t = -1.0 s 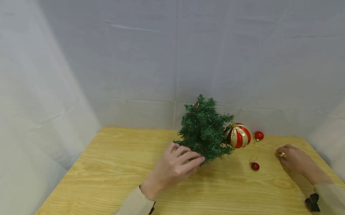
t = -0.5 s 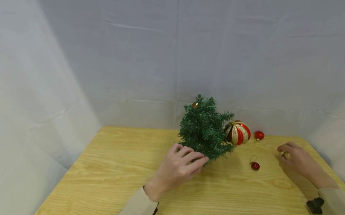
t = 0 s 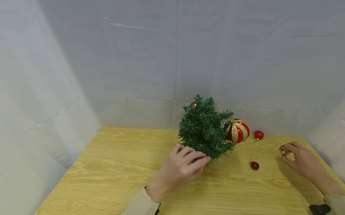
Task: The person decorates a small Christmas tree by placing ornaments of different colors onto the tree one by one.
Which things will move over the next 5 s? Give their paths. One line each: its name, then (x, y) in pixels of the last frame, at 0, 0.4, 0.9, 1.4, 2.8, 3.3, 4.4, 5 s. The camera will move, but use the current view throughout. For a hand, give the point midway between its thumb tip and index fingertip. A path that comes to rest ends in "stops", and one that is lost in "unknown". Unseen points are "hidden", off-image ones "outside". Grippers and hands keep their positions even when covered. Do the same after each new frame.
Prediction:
small gold ball ornament: (285, 152) (287, 153) (283, 151) (276, 148) (258, 152) (249, 154) (228, 159) (225, 160)
left hand: (202, 160) (191, 150) (188, 148) (188, 150) (188, 150) (189, 151) (207, 156) (209, 158)
right hand: (272, 153) (274, 153) (272, 152) (267, 150) (252, 157) (244, 159) (224, 163) (221, 165)

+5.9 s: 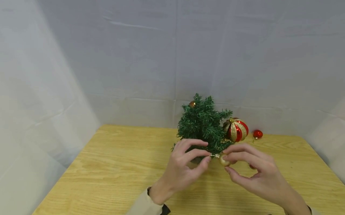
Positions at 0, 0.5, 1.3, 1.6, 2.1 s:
small gold ball ornament: (225, 159) (229, 161) (228, 166) (208, 158) (204, 157)
left hand: (205, 155) (201, 155) (199, 153) (197, 149) (192, 139)
right hand: (220, 164) (220, 166) (208, 161) (209, 153) (205, 140)

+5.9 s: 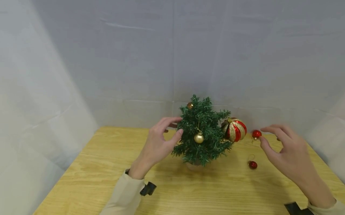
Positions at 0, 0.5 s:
right hand: (254, 135) (255, 153)

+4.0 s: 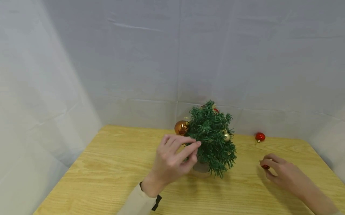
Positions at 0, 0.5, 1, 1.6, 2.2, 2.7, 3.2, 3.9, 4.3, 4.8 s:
small red ball ornament: (265, 165) (262, 161) (260, 160) (250, 161) (234, 163) (225, 165) (225, 165) (233, 172) (231, 169) (207, 169)
left hand: (193, 144) (187, 146) (186, 146) (190, 150) (199, 157) (203, 161) (201, 159) (198, 158) (198, 157) (197, 149)
right hand: (254, 167) (253, 165) (251, 165) (244, 166) (231, 168) (222, 170) (220, 170) (210, 166) (210, 163) (209, 152)

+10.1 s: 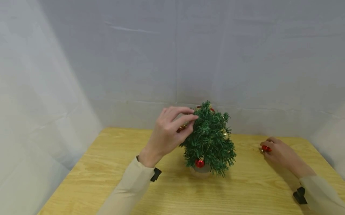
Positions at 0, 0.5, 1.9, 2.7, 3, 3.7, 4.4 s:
shiny red ball ornament: (266, 148) (268, 147) (265, 146) (260, 147) (257, 149) (250, 146) (243, 144)
right hand: (253, 148) (256, 148) (253, 148) (249, 149) (248, 152) (241, 150) (235, 148)

